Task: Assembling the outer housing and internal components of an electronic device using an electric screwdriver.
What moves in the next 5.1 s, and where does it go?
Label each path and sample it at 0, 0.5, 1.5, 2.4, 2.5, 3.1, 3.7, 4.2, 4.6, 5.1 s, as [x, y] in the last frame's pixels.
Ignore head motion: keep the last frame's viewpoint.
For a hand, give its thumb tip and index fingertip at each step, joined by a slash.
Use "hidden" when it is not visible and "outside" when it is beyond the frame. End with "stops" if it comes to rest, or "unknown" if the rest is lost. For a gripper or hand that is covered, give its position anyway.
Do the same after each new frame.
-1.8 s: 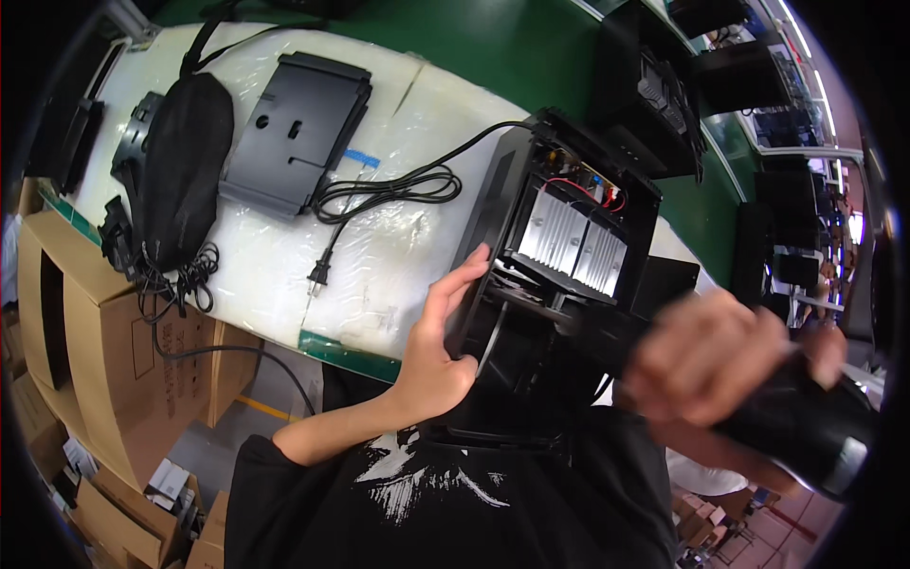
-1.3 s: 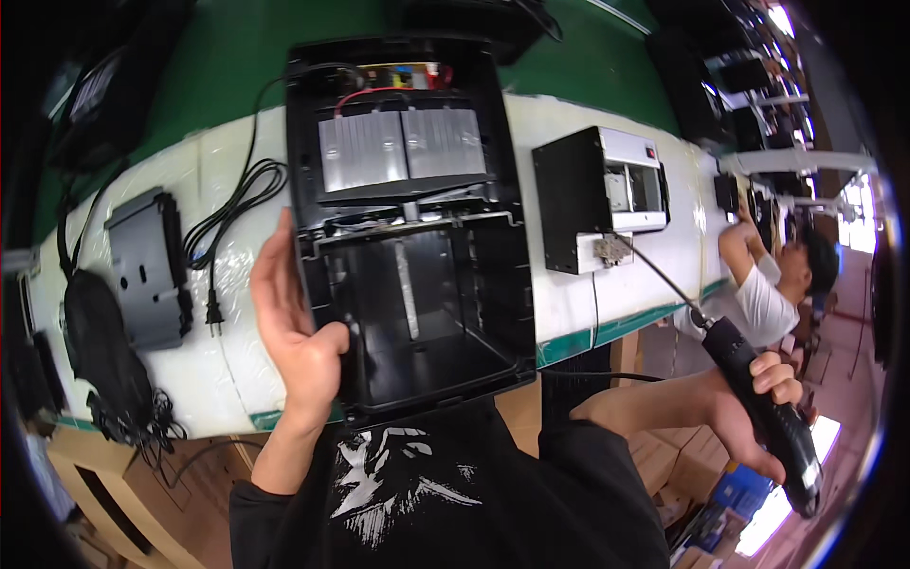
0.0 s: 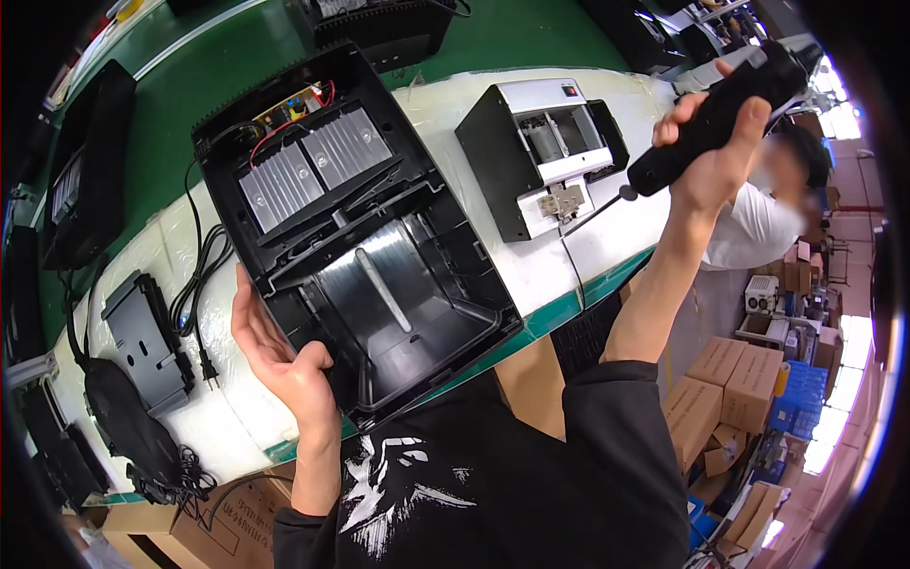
black device housing with heat sinks: [355, 235] [353, 241] [350, 242] [351, 236] [351, 237] [356, 232] [356, 235] [383, 222] [394, 212] [391, 215]
black electric screwdriver: [718, 118] [784, 380] [685, 363] [665, 373] [667, 371] [768, 324] [703, 99] [829, 339] [769, 470] [576, 502]
left hand: [319, 351]/[246, 279] [316, 346]/[247, 273] [311, 351]/[240, 276] [321, 354]/[246, 283] [321, 353]/[247, 282] [322, 351]/[253, 278] [322, 349]/[249, 278] [326, 331]/[256, 270] stops
right hand: [766, 109]/[710, 61] [843, 436]/[831, 395] [734, 360]/[675, 335] [677, 464]/[678, 317] [690, 461]/[691, 315] [791, 407]/[817, 299] [747, 80]/[709, 50] unknown

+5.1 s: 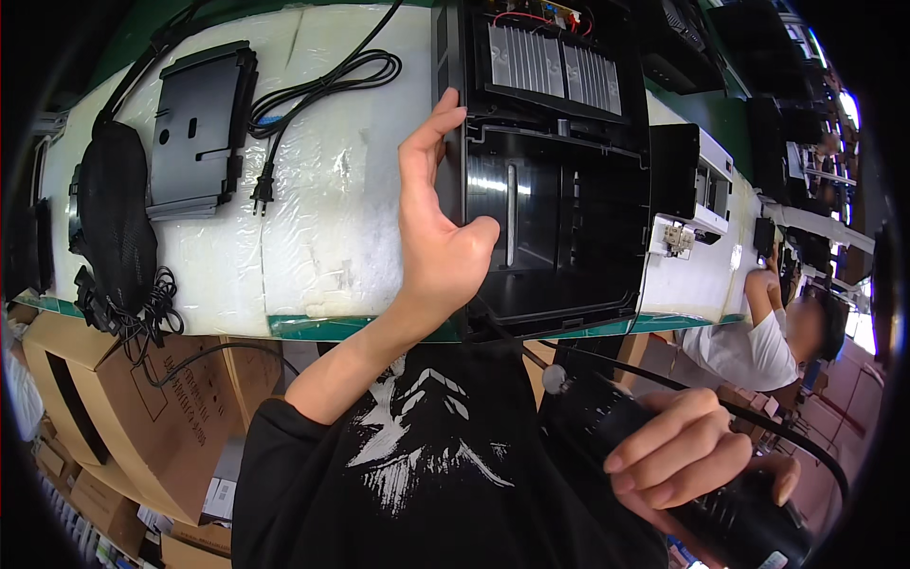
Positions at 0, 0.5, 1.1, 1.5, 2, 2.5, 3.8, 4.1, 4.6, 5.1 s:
black device housing with heat sinks: [547, 156] [550, 153] [554, 148] [541, 151] [522, 152] [522, 142] outside stops
black device housing with heat sinks: [680, 50] [680, 50] [680, 50] [680, 50] [680, 50] [680, 50] [724, 44] [751, 59] [792, 162] [492, 157]
black electric screwdriver: [675, 472] [657, 453] [593, 482] [745, 452] [683, 293] [671, 269] stops
bundled black power cord: [321, 90] [321, 90] [321, 90] [321, 90] [362, 103] hidden hidden hidden hidden [672, 43]
right hand: outside/[781, 499] [647, 503]/[617, 471] [589, 518]/[619, 495] [764, 517]/[806, 424] [705, 285]/[701, 283] [625, 306]/[612, 264] [724, 48]/[732, 60] [766, 38]/[777, 57] [761, 255]/[781, 309] [435, 381]/[448, 390]

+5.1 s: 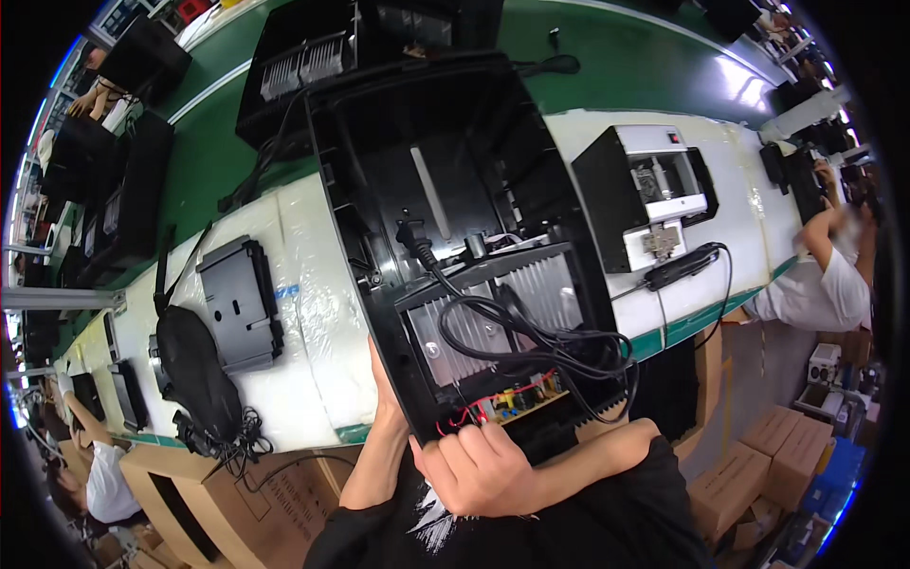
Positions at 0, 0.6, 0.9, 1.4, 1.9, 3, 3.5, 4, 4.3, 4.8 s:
black device housing with heat sinks: [462, 256] [417, 253] [401, 249] [398, 254] [403, 252] [408, 262] [401, 279] stops
dark plastic panel with holes: [240, 304] [240, 304] [240, 304] [240, 304] [240, 304] [240, 304] [240, 304] [240, 300] [201, 315] [328, 209]
bundled black power cord: [533, 334] [533, 334] [455, 303] [680, 226] [558, 248] [570, 300] [571, 315] stops
left hand: [377, 324]/[418, 310] [331, 319]/[325, 298] [331, 334]/[325, 310] [356, 329]/[326, 294] [367, 344]/[330, 287] [353, 366]/[326, 301] [282, 306]/[221, 289] [269, 310]/[213, 292] [180, 393]/[216, 287] [349, 302]/[351, 282]
right hand: [442, 453]/[453, 458] [408, 390]/[418, 363] [489, 327]/[485, 286] [661, 256]/[671, 225] [557, 293]/[563, 233] [569, 313]/[564, 279] [558, 298]/[563, 261] [567, 278]/[576, 240] [543, 253]/[537, 194] [442, 233]/[426, 153]

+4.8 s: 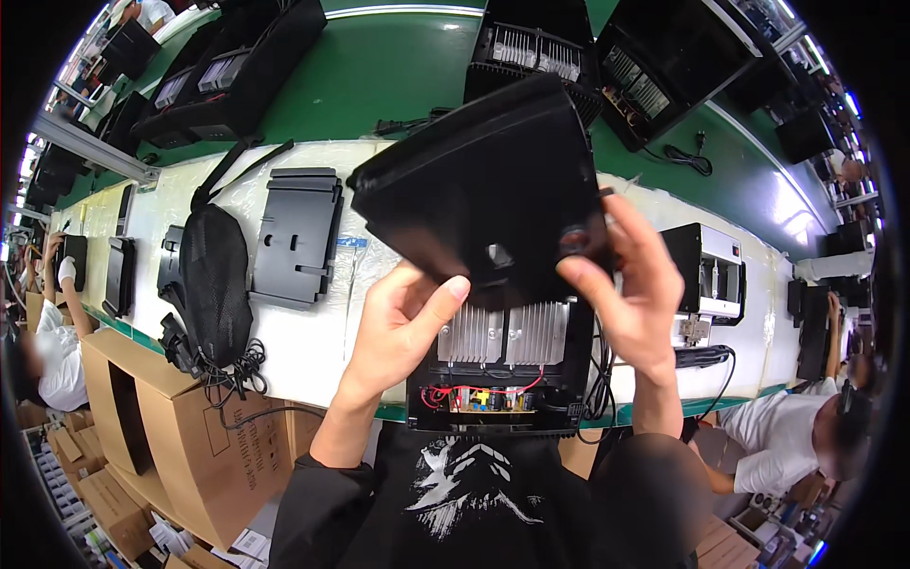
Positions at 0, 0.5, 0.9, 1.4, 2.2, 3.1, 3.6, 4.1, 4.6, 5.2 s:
black device housing with heat sinks: [500, 306] [505, 280] [505, 279] [506, 275] [504, 277] [505, 275] [496, 273] [513, 266] [520, 265] [531, 271]
black electric screwdriver: [702, 356] [702, 356] [702, 356] [702, 356] [702, 356] [702, 356] [691, 357] [780, 479] [789, 441] [793, 289]
dark plastic panel with holes: [483, 192] [511, 196] [510, 206] [491, 241] [485, 248] [525, 253] stops
left hand: [453, 282]/[459, 265] [420, 287]/[409, 228] [420, 287]/[408, 227] [421, 292]/[417, 232] [422, 291]/[419, 234] [421, 290]/[412, 232] [406, 301]/[393, 231] [420, 326]/[407, 237] [425, 322]/[422, 241] [445, 315]/[445, 237]
right hand: [577, 260]/[601, 193] [611, 240]/[596, 182] [611, 248]/[594, 197] [592, 262]/[544, 228] [587, 260]/[552, 229] [633, 263]/[639, 234] [692, 346]/[699, 365] [797, 466]/[807, 447] [792, 476]/[789, 405] [814, 284]/[792, 273]

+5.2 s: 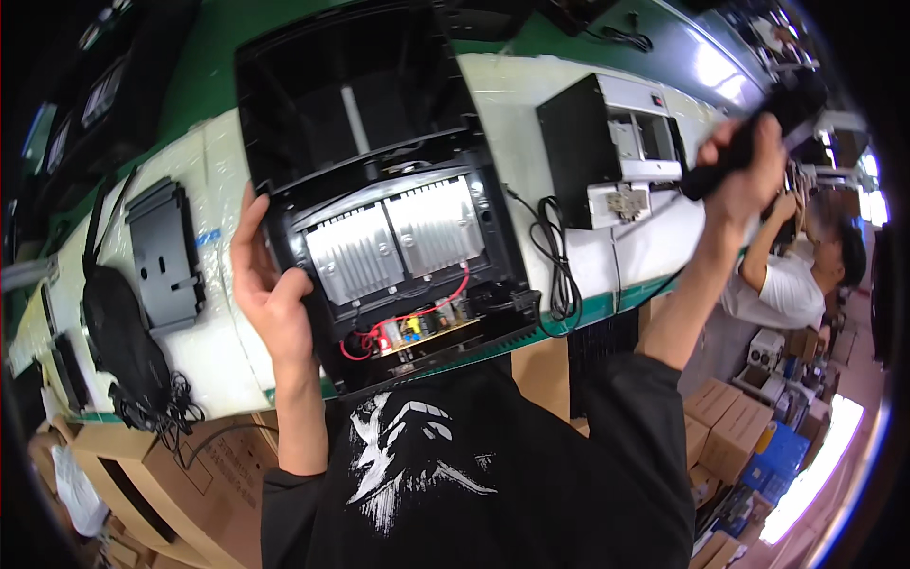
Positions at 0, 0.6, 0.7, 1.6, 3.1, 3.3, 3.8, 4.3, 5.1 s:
black device housing with heat sinks: [381, 192] [396, 204] [396, 202] [397, 211] [382, 200] [386, 198] [398, 200] [403, 194] [392, 199]
black electric screwdriver: [751, 138] [779, 486] [746, 479] [685, 424] [799, 254] [773, 128] [857, 400] [647, 542] [483, 490]
left hand: [298, 282]/[265, 197] [296, 280]/[266, 200] [300, 275]/[273, 195] [301, 279]/[275, 199] [303, 289]/[272, 207] [306, 284]/[275, 205] [308, 279]/[282, 206] [318, 265]/[293, 205] unknown

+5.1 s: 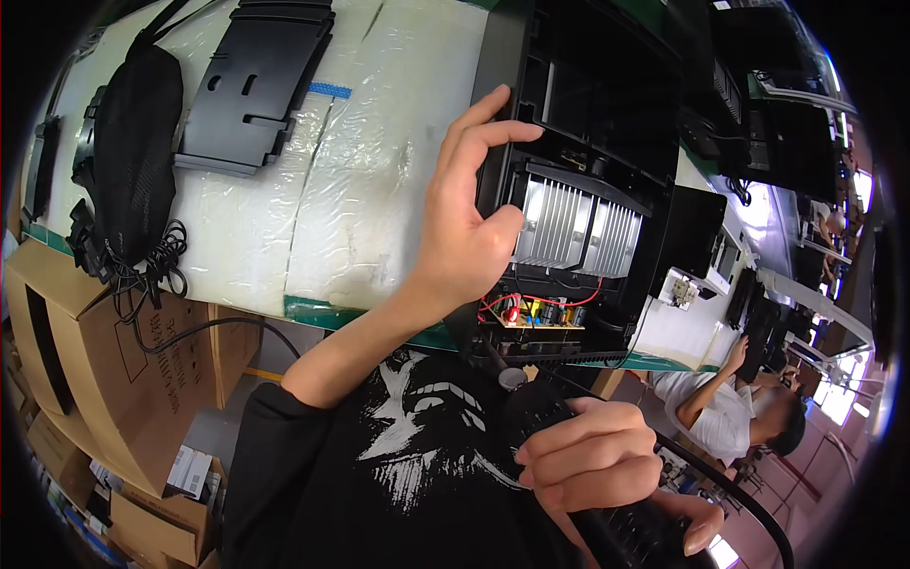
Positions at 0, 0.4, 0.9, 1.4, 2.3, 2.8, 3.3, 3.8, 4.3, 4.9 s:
black device housing with heat sinks: [576, 189] [579, 190] [582, 178] [524, 194] [522, 228] [518, 220] [526, 230] [543, 234] [538, 231] [494, 232]
black electric screwdriver: [597, 477] [586, 476] [640, 501] [734, 491] [726, 457] [772, 385] [799, 297] [797, 442] [796, 410] [761, 365]
right hand: [625, 548]/[555, 501] [664, 534]/[538, 492] outside/[696, 462] [720, 547]/[774, 494] [715, 500]/[746, 440] [784, 431]/[788, 364] [818, 308]/[795, 281] [810, 504]/[830, 457] [810, 487]/[811, 428] [772, 453]/[767, 365]

